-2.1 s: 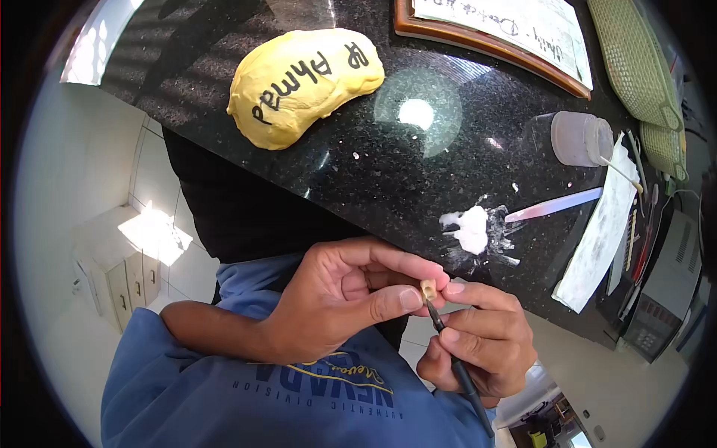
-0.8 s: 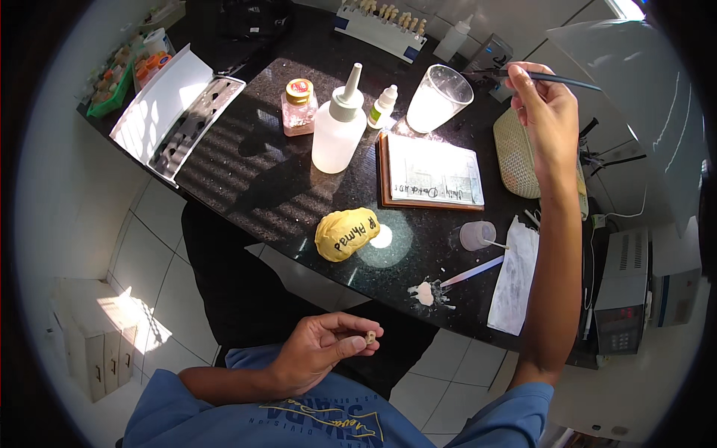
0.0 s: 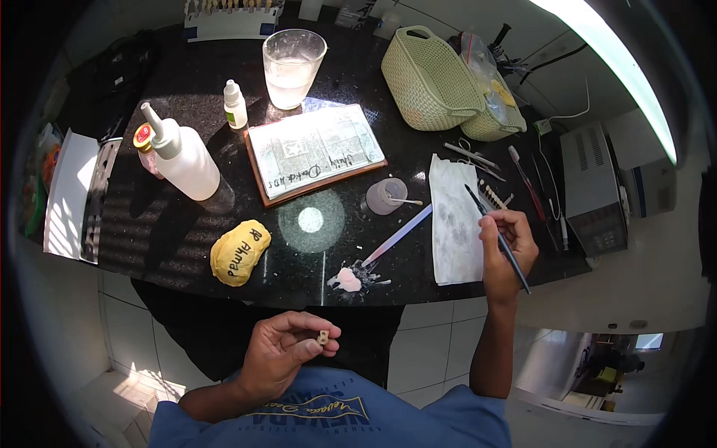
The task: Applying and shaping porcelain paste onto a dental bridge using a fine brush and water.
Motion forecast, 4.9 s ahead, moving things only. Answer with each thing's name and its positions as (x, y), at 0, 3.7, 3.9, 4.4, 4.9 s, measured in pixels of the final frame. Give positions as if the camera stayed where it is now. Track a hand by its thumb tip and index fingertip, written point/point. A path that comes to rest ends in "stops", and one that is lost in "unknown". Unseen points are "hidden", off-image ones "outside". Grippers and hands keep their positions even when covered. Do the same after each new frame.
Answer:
small ivory dental bridge: (323, 337) (341, 325) stops
fine black brush: (500, 237) (385, 368) stops
left hand: (318, 343)/(323, 325) (338, 337)/(336, 315) stops
right hand: (486, 219)/(492, 217) (351, 361)/(368, 348) (349, 361)/(368, 349) (354, 358)/(371, 347) (356, 358)/(373, 347)

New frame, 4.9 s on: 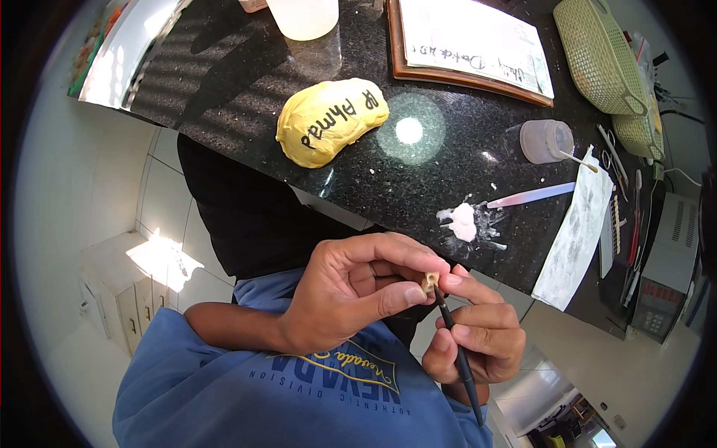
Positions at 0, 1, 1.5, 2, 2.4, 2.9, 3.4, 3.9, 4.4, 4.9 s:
small ivory dental bridge: (430, 282) (430, 286) (429, 292) (410, 256) (410, 259) (411, 263) (410, 265) (413, 264) (431, 297) (517, 302)
fine black brush: (459, 356) (462, 359) (475, 352) (509, 323) (490, 318) (485, 321) (486, 323) (497, 323) (535, 342) (538, 332)
stained white paper tissue: (576, 231) (576, 231) (576, 231) (576, 231) (576, 231) (576, 231) (576, 231) (576, 231) (576, 231) (590, 239)
left hand: (417, 293)/(434, 265) (419, 305)/(428, 270) (418, 313)/(428, 275) (400, 277)/(415, 238) (403, 281)/(412, 242) (403, 285)/(412, 246) (403, 287)/(414, 245) (406, 285)/(416, 244) (413, 306)/(438, 280) (506, 314)/(521, 283)
right hand: (424, 328)/(457, 326) (428, 339)/(463, 331) (446, 340)/(481, 326) (473, 303)/(499, 284) (451, 299)/(478, 290) (449, 313)/(477, 295) (443, 304)/(473, 297) (460, 314)/(495, 300) (511, 304)/(552, 285) (539, 287)/(546, 281)

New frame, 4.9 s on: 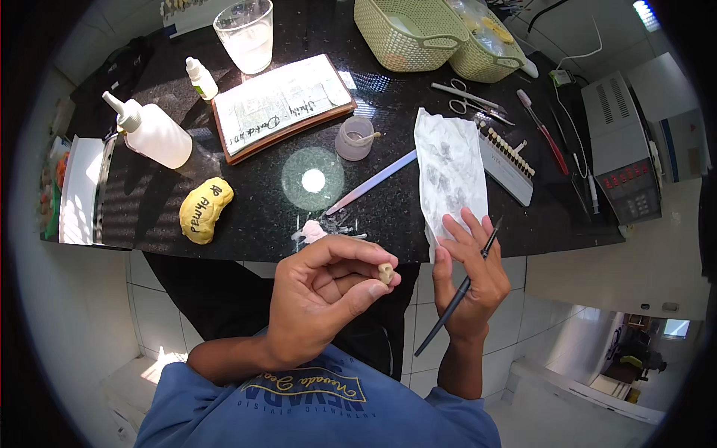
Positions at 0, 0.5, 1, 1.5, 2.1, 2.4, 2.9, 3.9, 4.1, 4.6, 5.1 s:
small ivory dental bridge: (385, 272) (432, 247) (437, 250) (419, 258) (288, 269) (232, 264) (169, 249) (230, 235) (230, 240) (234, 250) (236, 248)
fine black brush: (463, 289) (494, 281) (490, 277) (495, 280) (460, 160) (412, 175) (397, 164) stops
yellow dental cast: (204, 209) (204, 209) (204, 209) (204, 209) (204, 209) (204, 209) (208, 215) (236, 229) (231, 235) (227, 244) (232, 244)
stained white paper tissue: (451, 183) (454, 182) (453, 180) (450, 188) (420, 196) stops
left hand: (380, 286)/(379, 255) (426, 264)/(428, 234) (431, 267)/(432, 236) (413, 276)/(413, 243) (290, 282)/(285, 254) (223, 278)/(230, 250) (172, 263)/(163, 239) (214, 244)/(228, 222) (216, 246)/(229, 227) (224, 254)/(228, 235) (228, 252)/(233, 238)
right hand: (442, 250)/(444, 241) (459, 249)/(458, 241) (451, 256)/(451, 244) (485, 257)/(472, 231) (454, 195)/(480, 212) (405, 219)/(426, 222) (236, 243)/(204, 183) (249, 232)/(256, 175) (244, 250)/(255, 177) (244, 273)/(247, 187) (249, 275)/(257, 184)

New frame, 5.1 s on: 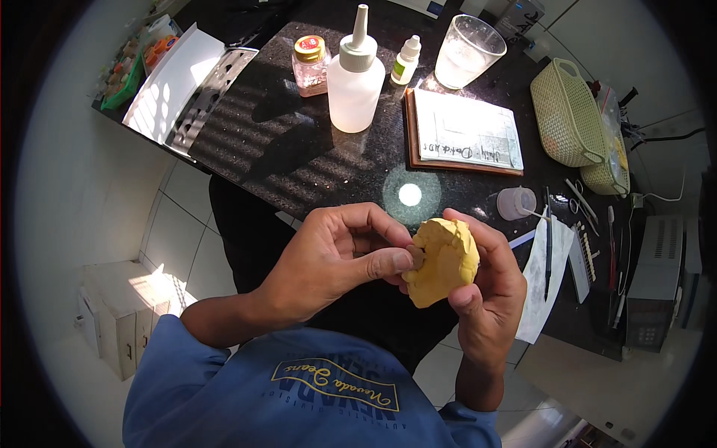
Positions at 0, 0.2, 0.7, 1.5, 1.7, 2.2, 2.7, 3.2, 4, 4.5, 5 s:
small ivory dental bridge: (414, 258) (414, 260) (424, 263) (450, 267) (458, 270) (455, 279) (455, 283) (461, 294) (456, 301) (444, 292) (408, 237)
yellow dental cast: (441, 262) (439, 263) (447, 266) (474, 274) (481, 275) (477, 284) (476, 289) (482, 297) (476, 306) (462, 299) (457, 253)
left hand: (409, 259)/(408, 245) (406, 254)/(408, 248) (420, 258)/(418, 255) (457, 260)/(450, 251) (463, 265)/(455, 255) (463, 271)/(449, 268) (461, 278)/(447, 275) (468, 288)/(453, 284) (461, 300)/(450, 288) (445, 295)/(440, 277) (411, 244)/(417, 230)
right hand: (447, 297)/(461, 212) (441, 303)/(459, 216) (439, 308)/(464, 220) (485, 315)/(498, 228) (494, 319)/(501, 232) (494, 326)/(498, 248) (499, 330)/(492, 257) (495, 348)/(498, 262) (474, 360)/(498, 255) (458, 334)/(487, 244) (443, 273)/(481, 211)

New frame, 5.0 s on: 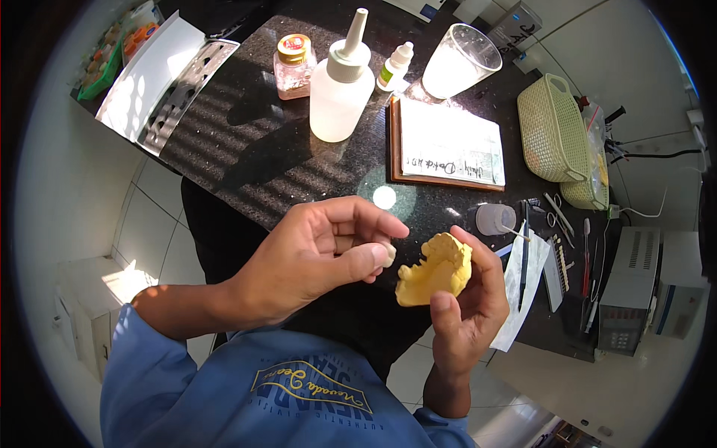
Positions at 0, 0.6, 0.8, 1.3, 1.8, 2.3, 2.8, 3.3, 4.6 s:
small ivory dental bridge: (388, 255) (332, 251) (371, 271) (384, 272) (383, 274) (385, 278) stops
fine black brush: (524, 259) (524, 259) (524, 259) (571, 279) (445, 332) (424, 332) stops
yellow dental cast: (436, 271) (383, 212) stops
left hand: (390, 264)/(396, 247) (324, 261)/(318, 238) (361, 282)/(353, 253) (378, 285)/(383, 257) (376, 283)/(380, 261) (378, 294)/(385, 267) stops
right hand: (421, 291)/(461, 229) (393, 261)/(420, 225) (532, 277)/(537, 270) (561, 290)/(563, 290) (427, 331)/(447, 308) (398, 322)/(420, 311) (398, 325)/(416, 316) (396, 326)/(418, 315) (394, 335)/(422, 319)

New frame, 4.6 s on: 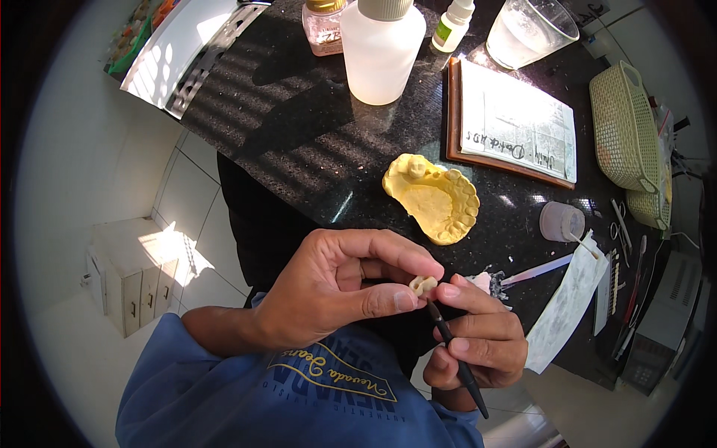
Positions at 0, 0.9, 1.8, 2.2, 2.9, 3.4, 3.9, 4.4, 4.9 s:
small ivory dental bridge: (423, 286) (349, 236) (453, 294) (460, 294) (466, 305) (460, 314) (461, 303) (457, 300) (450, 293)
fine black brush: (457, 356) outside (558, 365) (557, 369) (510, 359) (509, 357) (523, 347) hidden hidden
left hand: (412, 304)/(431, 272) (343, 256)/(337, 216) (438, 305)/(460, 288) (445, 300)/(468, 281) (451, 312)/(473, 289) (442, 319)/(462, 302) (446, 314)/(460, 300) (451, 314)/(451, 305) (441, 314)/(446, 307)
right hand: (422, 352)/(459, 339) (575, 8)/(582, 13) (547, 348)/(555, 343) (552, 363)/(559, 354) (475, 344)/(499, 341) (476, 341)/(497, 342) (487, 344)/(515, 341) unknown

